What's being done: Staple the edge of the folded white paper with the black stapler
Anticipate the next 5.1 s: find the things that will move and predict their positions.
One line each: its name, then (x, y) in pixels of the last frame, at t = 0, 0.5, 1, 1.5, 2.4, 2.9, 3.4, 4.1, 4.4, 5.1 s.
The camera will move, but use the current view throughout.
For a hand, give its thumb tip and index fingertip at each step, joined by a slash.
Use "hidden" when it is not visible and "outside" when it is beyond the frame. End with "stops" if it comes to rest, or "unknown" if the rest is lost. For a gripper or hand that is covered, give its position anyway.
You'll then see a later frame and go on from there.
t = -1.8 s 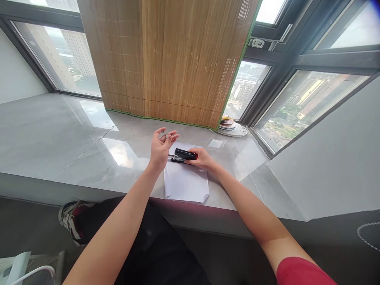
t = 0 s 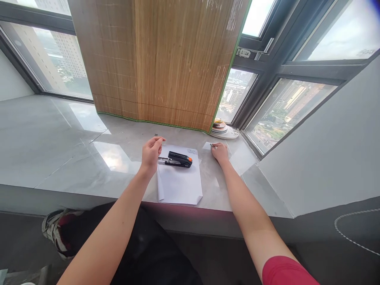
black stapler with orange button: (179, 160) (179, 160) (179, 160) (179, 160) (179, 160) (179, 160) (179, 160) (177, 161) (183, 156) (205, 150)
small strip of staples: (156, 135) (156, 135) (155, 138) (154, 142) (161, 152) (164, 156) hidden hidden hidden hidden
left hand: (163, 139)/(164, 141) (149, 142)/(151, 141) (157, 140)/(161, 139) (155, 141)/(157, 141) (166, 155)/(165, 150) (166, 160)/(167, 154) (160, 160)/(162, 154) (171, 162)/(170, 154) (173, 160)/(171, 151) (174, 150)/(176, 151)
right hand: (213, 148)/(210, 146) (201, 152)/(199, 153) (198, 154)/(196, 156) (198, 154)/(196, 156) (198, 155)/(196, 156) (198, 155)/(196, 157) (196, 152)/(195, 154) (177, 166)/(176, 162) (182, 159)/(182, 155) (206, 153)/(203, 147)

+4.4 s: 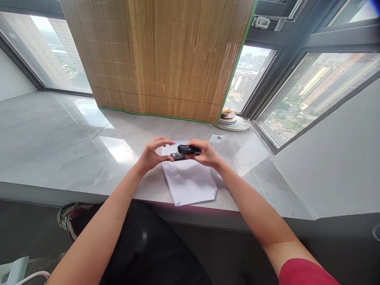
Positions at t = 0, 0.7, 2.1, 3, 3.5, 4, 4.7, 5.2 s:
black stapler with orange button: (187, 152) (212, 144) (206, 144) (204, 145) (202, 146) (213, 142) (194, 143) (186, 157)
left hand: (176, 156)/(173, 146) (178, 144)/(180, 145) (214, 175)/(209, 162) (215, 174)/(207, 162) (214, 173)/(208, 161) (212, 173)/(206, 162) (167, 132)/(170, 138) (156, 134)/(160, 140)
right hand: (186, 155)/(186, 150) (212, 146)/(210, 141) (201, 146)/(198, 140) (200, 144)/(196, 142) (198, 147)/(197, 149) (212, 144)/(210, 136) (192, 147)/(196, 145) (200, 141)/(205, 144)

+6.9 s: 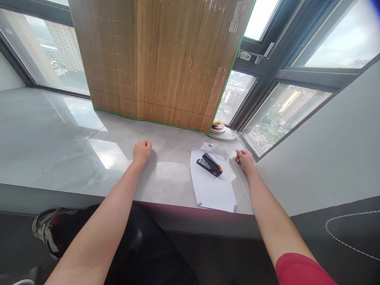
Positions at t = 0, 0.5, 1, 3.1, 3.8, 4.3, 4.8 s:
black stapler with orange button: (210, 165) (210, 165) (178, 157) (180, 155) (183, 159) stops
folded white paper: (212, 180) (212, 180) (176, 173) (181, 175) stops
left hand: (148, 143)/(151, 149) (148, 143)/(151, 149) (233, 179)/(220, 184) unknown
right hand: (236, 146)/(240, 154) (210, 152)/(208, 147) (177, 145)/(176, 140) (181, 164)/(181, 158) (194, 157)/(190, 155) (193, 160)/(190, 157) (189, 155)/(187, 153)

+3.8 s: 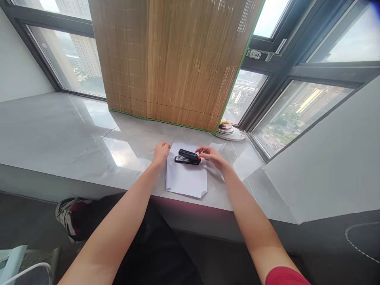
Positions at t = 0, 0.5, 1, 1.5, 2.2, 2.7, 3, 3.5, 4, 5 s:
black stapler with orange button: (188, 157) (188, 158) (187, 157) (189, 149) (193, 148) (188, 157) stops
left hand: (168, 147)/(170, 147) (168, 148)/(170, 148) (160, 144)/(162, 144) (169, 144)/(171, 143) (163, 143)/(163, 139) (191, 144)/(185, 137) (197, 150)/(191, 143) (171, 136)/(174, 140) (163, 139)/(168, 134) (170, 139)/(168, 137)
right hand: (199, 155)/(195, 153) (198, 158)/(195, 155) (194, 153)/(192, 151) (193, 152)/(188, 150) (193, 151)/(193, 147) (191, 150)/(190, 142) (191, 152)/(188, 151) (225, 142)/(224, 141) (220, 147)/(220, 144) (219, 148)/(216, 146)

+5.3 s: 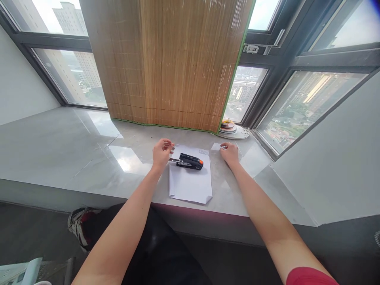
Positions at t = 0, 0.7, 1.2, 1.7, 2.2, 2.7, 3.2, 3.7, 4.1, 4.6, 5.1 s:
black stapler with orange button: (190, 162) (190, 162) (189, 160) (189, 160) (192, 163) (214, 145) (216, 152) (214, 154) (209, 154) (207, 155) (205, 156)
folded white paper: (191, 175) (191, 175) (191, 175) (191, 175) (191, 175) (191, 173) (192, 173) (191, 175) (187, 179) stops
left hand: (174, 143)/(171, 143) (177, 154)/(180, 154) (178, 161)/(180, 159) (173, 161)/(175, 158) (185, 167)/(186, 157) (177, 154)/(172, 151) (174, 156)/(177, 152) (196, 167)/(199, 164) (201, 170)/(204, 164) stops
right hand: (222, 149)/(219, 146) (209, 147)/(207, 148) (190, 167)/(186, 159) (190, 166)/(189, 164) (192, 167)/(192, 162) (212, 145)/(215, 146) (218, 155)/(217, 152) (211, 156)/(210, 154) (205, 148)/(205, 152) (205, 150)/(202, 150) (204, 151)/(200, 152)

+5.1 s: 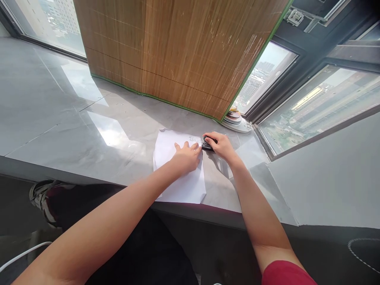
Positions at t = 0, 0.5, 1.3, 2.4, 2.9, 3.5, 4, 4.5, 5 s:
black stapler with orange button: (208, 143) (208, 143) (207, 144) (212, 140) (213, 130) (184, 148) (184, 148) (181, 145) (215, 152)
folded white paper: (179, 167) (179, 167) (180, 167) (180, 167) (181, 166) (181, 166) (181, 166) (180, 167) (215, 172)
left hand: (198, 160)/(203, 151) (198, 159)/(204, 151) (198, 159)/(203, 151) (198, 158)/(200, 150) (185, 136)/(188, 134) (146, 126)/(153, 128) (147, 128)/(151, 131) stops
right hand: (206, 138)/(201, 138) (205, 138)/(200, 138) (204, 139)/(200, 140) (214, 143)/(212, 141) (212, 137)/(213, 135) (200, 135)/(201, 143) (218, 141)/(222, 145) (179, 151)/(176, 137) (217, 160)/(213, 145)

